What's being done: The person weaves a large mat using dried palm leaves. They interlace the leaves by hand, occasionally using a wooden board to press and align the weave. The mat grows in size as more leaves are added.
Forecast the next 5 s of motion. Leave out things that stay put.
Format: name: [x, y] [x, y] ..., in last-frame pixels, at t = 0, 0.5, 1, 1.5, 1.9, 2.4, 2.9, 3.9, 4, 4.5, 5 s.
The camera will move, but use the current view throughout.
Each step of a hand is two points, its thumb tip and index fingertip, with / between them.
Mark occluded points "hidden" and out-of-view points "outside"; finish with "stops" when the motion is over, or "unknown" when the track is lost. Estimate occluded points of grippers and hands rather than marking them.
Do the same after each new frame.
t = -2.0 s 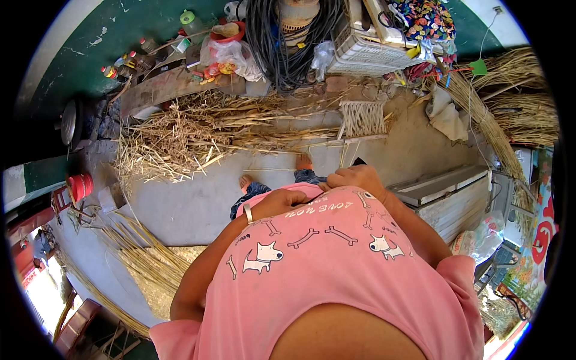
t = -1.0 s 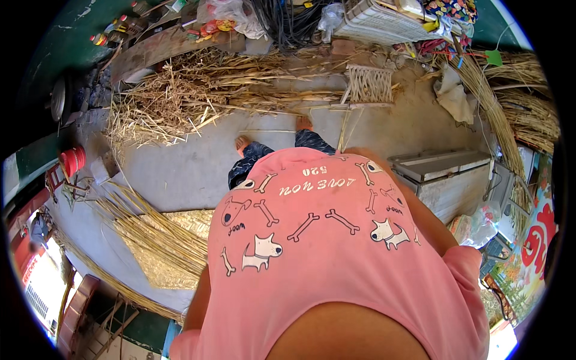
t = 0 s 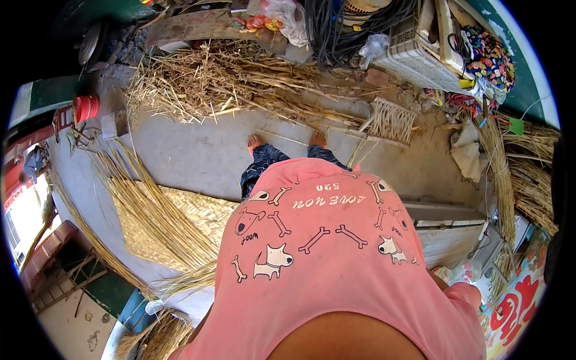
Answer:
flat wooden board: hidden hidden hidden hidden hidden [460, 1] [460, 1] [460, 1] [460, 1] [462, 2] outside
right hand: [393, 263]/[391, 256] [418, 286]/[417, 278] [375, 255]/[373, 245] [377, 237]/[376, 227] [374, 213]/[364, 193] [387, 180]/[390, 179] [361, 157]/[364, 151] [444, 13]/[439, 15] [447, 8]/[443, 10] outside [455, 10]/[449, 6]

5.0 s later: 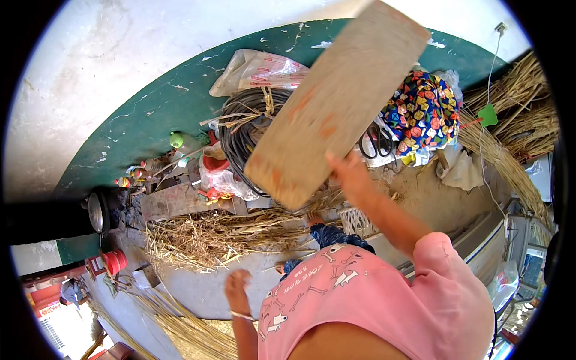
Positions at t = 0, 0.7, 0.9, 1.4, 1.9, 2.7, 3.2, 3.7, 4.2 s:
flat wooden board: [340, 101] [186, 260] [189, 297] [231, 337] [288, 349] [349, 354] outside outside outside
black-handled scissors: [375, 137] [372, 136] [367, 135] [384, 134] [352, 236] [269, 293] [236, 311] [245, 345] outside
left hand: [237, 272]/[243, 273] [176, 276]/[173, 269] [174, 308]/[177, 305] [250, 347]/[248, 348] [307, 351]/[307, 352] [357, 350]/[360, 349] [337, 357]/[341, 354] outside outside
right hand: [329, 155]/[326, 142] [369, 153]/[375, 146] [372, 147]/[376, 136] [388, 151]/[384, 131] [359, 253]/[338, 245] [300, 266]/[289, 258] [238, 325]/[235, 320] [245, 336]/[240, 328] outside

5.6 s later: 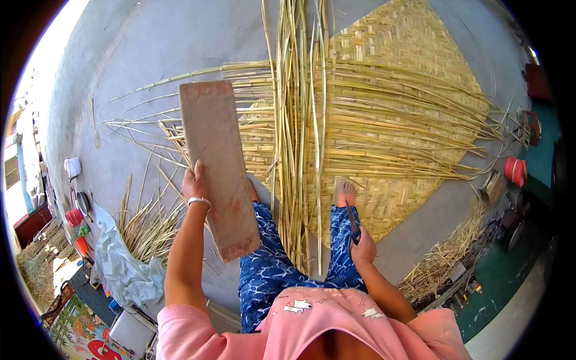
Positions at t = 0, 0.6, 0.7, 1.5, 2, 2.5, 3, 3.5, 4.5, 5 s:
flat wooden board: [219, 166] [240, 115] [241, 115] [268, 119] [264, 123] [265, 114] stops
black-handled scissors: [354, 225] [342, 252] [342, 252] [345, 254] [344, 251] [349, 249] [351, 230] [355, 257] [301, 271] [302, 244]
left hand: [200, 160]/[198, 175] [225, 103]/[222, 114] [226, 103]/[223, 113] [253, 103]/[249, 109] [252, 108]/[244, 113] [250, 139]/[242, 137] [253, 283]/[249, 274] [233, 272]/[233, 269] [166, 251]/[167, 252] [152, 196]/[152, 203]
right hand: [352, 242]/[361, 229] [338, 257]/[343, 244] [337, 256]/[343, 243] [340, 258]/[345, 243] [339, 253]/[343, 239] [343, 250]/[349, 238] [345, 240]/[355, 228] [337, 275]/[352, 267] [284, 275]/[295, 273] [287, 249]/[298, 250]

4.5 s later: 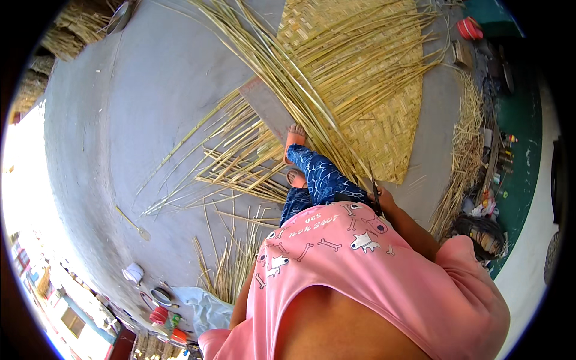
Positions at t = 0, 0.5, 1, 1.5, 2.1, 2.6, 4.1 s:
black-handled scissors: [375, 193] [366, 166] [353, 163] [323, 159] [320, 157] [298, 126] [302, 123]
long dried leaf strip: [315, 103] [315, 103] [315, 103] [315, 103] [315, 103] [315, 103] [322, 76]
left hand: [279, 237]/[278, 241] [258, 186]/[256, 197] [242, 117]/[235, 129] [226, 102]/[212, 113] [250, 102]/[239, 98] [282, 79]/[276, 77] [287, 26]/[290, 26]
right hand: [367, 195]/[372, 192] [358, 171]/[364, 172] [342, 161]/[347, 167] [313, 159]/[321, 166] [315, 158]/[319, 163] [298, 135]/[302, 132] [361, 142]/[360, 141]

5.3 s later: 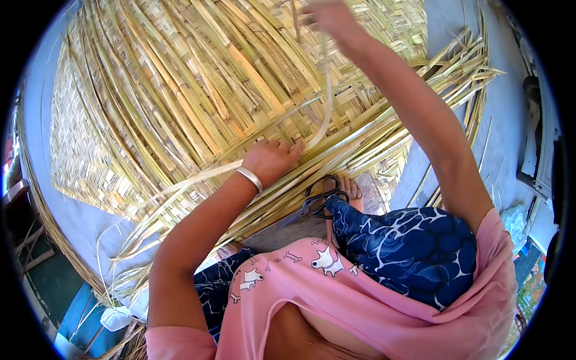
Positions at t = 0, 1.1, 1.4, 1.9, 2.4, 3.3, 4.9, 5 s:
long dried leaf strip: [311, 144] [211, 55] [198, 51] [188, 77] [199, 95] [232, 85] [258, 104] [258, 98]
left hand: [285, 158]/[297, 142] [233, 56]/[239, 58] [234, 50]/[244, 50] [199, 48]/[203, 49] [194, 73]/[206, 72] [223, 101]/[223, 100] [201, 142]/[200, 146] [207, 136]/[205, 141]
right hand: [309, 15]/[305, 8] [276, 35]/[283, 35] [277, 1]/[261, 14] [246, 30]/[233, 44] [237, 31]/[225, 53] [262, 22]/[259, 28] [326, 46]/[325, 51] [326, 45]/[321, 50]

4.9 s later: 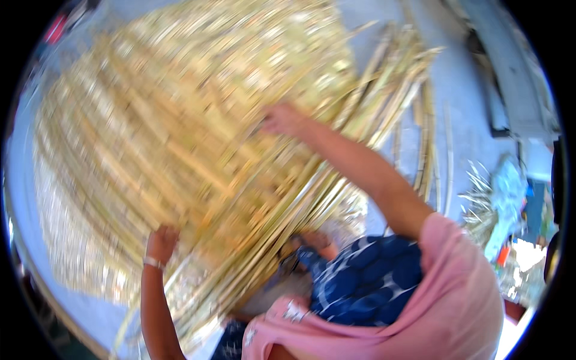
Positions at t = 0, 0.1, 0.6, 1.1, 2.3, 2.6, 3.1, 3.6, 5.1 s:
long dried leaf strip: [220, 175] [221, 167] [224, 169] [233, 171] [188, 239] [171, 259] [155, 284] [141, 317] [182, 232]
left hand: [174, 231]/[175, 235] [178, 224]/[178, 228] [182, 220]/[180, 225] [195, 222]/[191, 227] [156, 293]/[160, 290] [140, 298]/[145, 295] [129, 326]/[130, 322] [104, 357]/[101, 353] [73, 332]/[75, 333]
right hand: [257, 110]/[258, 113] [256, 109]/[255, 113] [270, 98]/[268, 102] [299, 96]/[296, 100] [287, 127]/[288, 135] [262, 159]/[270, 163] [245, 162]/[255, 160] [219, 183]/[229, 182] [234, 240]/[239, 251]

